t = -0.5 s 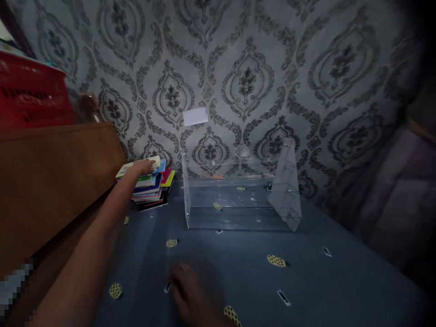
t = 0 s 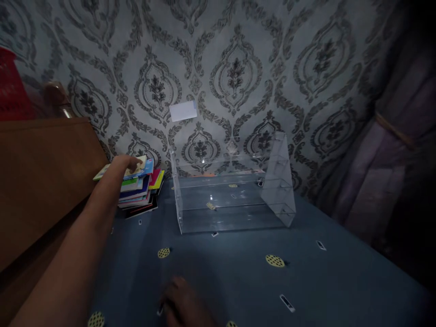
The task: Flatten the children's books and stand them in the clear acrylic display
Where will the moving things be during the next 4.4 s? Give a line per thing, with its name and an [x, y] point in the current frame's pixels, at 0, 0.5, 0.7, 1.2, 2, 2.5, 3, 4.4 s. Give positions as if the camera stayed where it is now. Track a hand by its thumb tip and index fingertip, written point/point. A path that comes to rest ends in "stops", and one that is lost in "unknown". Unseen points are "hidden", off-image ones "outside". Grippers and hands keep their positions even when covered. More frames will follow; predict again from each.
cream and green children's book: [124, 167] [126, 166] [122, 168] [120, 168] [147, 278] [148, 276] outside outside
right hand: [168, 313]/[157, 309] [168, 312]/[155, 309] [169, 311]/[155, 311] [169, 305]/[158, 307] [200, 288]/[191, 279] [214, 305]/[202, 295] [211, 305]/[197, 286] [282, 279]/[263, 262]

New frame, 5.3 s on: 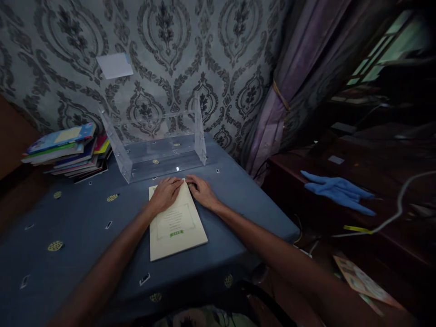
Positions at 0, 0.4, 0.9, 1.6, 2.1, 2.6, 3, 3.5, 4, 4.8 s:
left hand: [180, 186]/[187, 182] [179, 186]/[187, 182] [179, 188]/[191, 186] [184, 203]/[198, 201] [192, 243]/[214, 240] [193, 250]/[212, 245] [193, 248]/[210, 243] [146, 197]/[155, 192] [140, 207]/[154, 202] [162, 202]/[163, 189]
right hand: [191, 186]/[184, 177] [190, 180]/[180, 173] [192, 181]/[181, 175] [191, 180]/[180, 176] [191, 179]/[181, 175] [190, 187]/[181, 185] [199, 216]/[187, 215] [195, 220]/[187, 219] [195, 220]/[186, 218] [173, 200]/[166, 194]

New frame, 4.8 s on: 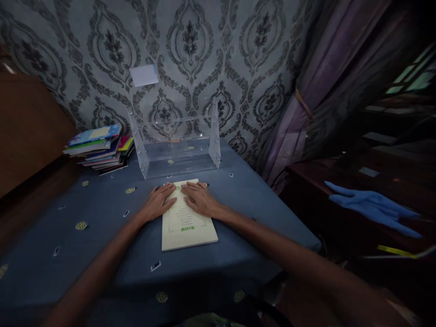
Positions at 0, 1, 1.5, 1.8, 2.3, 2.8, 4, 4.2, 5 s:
left hand: [175, 199]/[177, 188] [182, 195]/[185, 185] [180, 193]/[185, 185] [178, 189]/[182, 186] [189, 188]/[196, 184] [193, 188]/[201, 185] [197, 202]/[204, 199] [198, 205]/[207, 202] [205, 236]/[218, 232]
right hand: [186, 198]/[180, 192] [198, 183]/[195, 187] [198, 187]/[191, 185] [198, 186]/[192, 183] [203, 180]/[194, 176] [203, 182]/[193, 179] [206, 193]/[195, 192] [210, 199]/[197, 196] [223, 229]/[207, 224]

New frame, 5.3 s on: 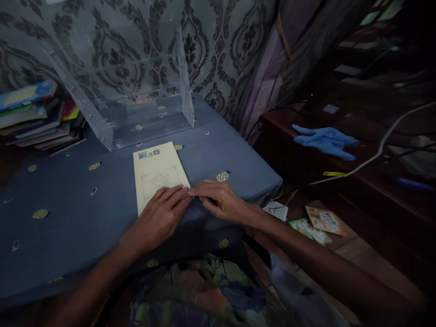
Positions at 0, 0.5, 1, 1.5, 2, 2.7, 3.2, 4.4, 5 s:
cream and green children's book: [160, 176] [158, 173] [160, 175] [164, 191] [162, 217] [143, 150] [154, 172] stops
left hand: [182, 208]/[194, 197] [139, 224]/[152, 206] [153, 218]/[151, 191] [149, 231]/[155, 210] [133, 270]/[139, 243] [116, 156]/[122, 151] [134, 167]/[134, 163] [160, 147]/[167, 139] [161, 149]/[168, 144]
right hand: [201, 196]/[183, 196] [194, 195]/[181, 194] [181, 198]/[170, 181] [191, 224]/[173, 196] [208, 232]/[183, 219] [163, 146]/[164, 156] [169, 160]/[163, 155] [168, 149]/[159, 146] [173, 146]/[162, 139]

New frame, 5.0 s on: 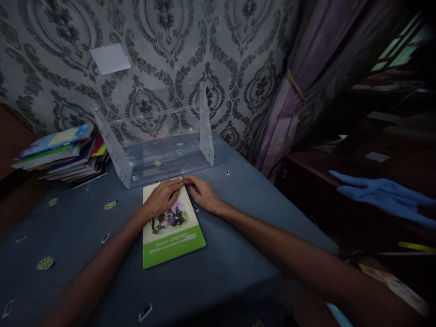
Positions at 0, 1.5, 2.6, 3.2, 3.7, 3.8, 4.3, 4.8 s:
cream and green children's book: [170, 220] [169, 218] [168, 217] [168, 217] [169, 216] [170, 217] [173, 214] [177, 213]
left hand: [179, 191]/[186, 185] [181, 220]/[191, 210] [134, 280]/[151, 259] [196, 272]/[210, 256] [173, 236]/[180, 217] [167, 224]/[171, 206] [151, 199]/[153, 187] [153, 200]/[152, 187]
right hand: [191, 188]/[181, 180] [189, 191]/[179, 187] [187, 197]/[179, 192] [187, 198]/[178, 193] [185, 203]/[176, 201] [181, 206]/[171, 204] [157, 203]/[148, 194] [158, 198]/[156, 187]

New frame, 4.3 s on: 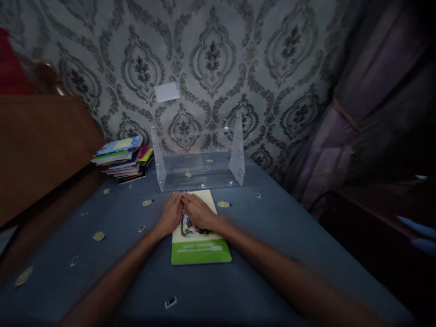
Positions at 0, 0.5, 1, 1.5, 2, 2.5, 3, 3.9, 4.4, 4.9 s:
left hand: [180, 204]/[182, 194] [182, 205]/[182, 194] [185, 205]/[182, 195] [187, 206]/[183, 195] [192, 207]/[189, 194] [197, 207]/[199, 192] [204, 208]/[210, 194] [209, 222]/[221, 211] [211, 240]/[226, 225] [213, 269]/[233, 253]
right hand: [186, 208]/[178, 199] [186, 205]/[185, 195] [203, 209]/[201, 204] [201, 202]/[199, 195] [203, 195]/[200, 189] [208, 188]/[202, 183] [210, 182]/[203, 183] [206, 191]/[201, 196] [206, 195]/[201, 196] [205, 197]/[200, 197]

